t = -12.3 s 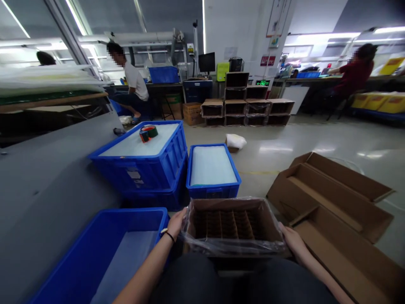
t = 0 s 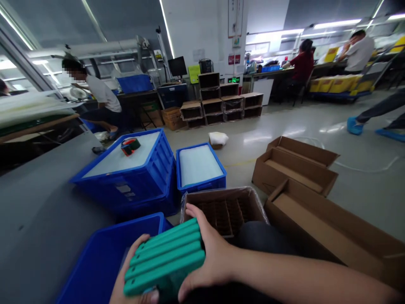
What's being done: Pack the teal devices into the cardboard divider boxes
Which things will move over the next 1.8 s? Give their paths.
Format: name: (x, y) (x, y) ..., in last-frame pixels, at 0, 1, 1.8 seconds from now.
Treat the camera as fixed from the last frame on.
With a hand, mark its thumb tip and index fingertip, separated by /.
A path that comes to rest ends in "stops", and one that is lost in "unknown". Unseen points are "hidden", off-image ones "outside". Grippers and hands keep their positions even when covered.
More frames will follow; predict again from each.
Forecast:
stack of teal devices: (166, 260) (248, 209) (243, 203)
left hand: (161, 279)/(151, 231) (190, 227)/(193, 212) (191, 226)/(192, 211)
right hand: outside/(187, 210) (254, 216)/(249, 213) (252, 194)/(247, 187)

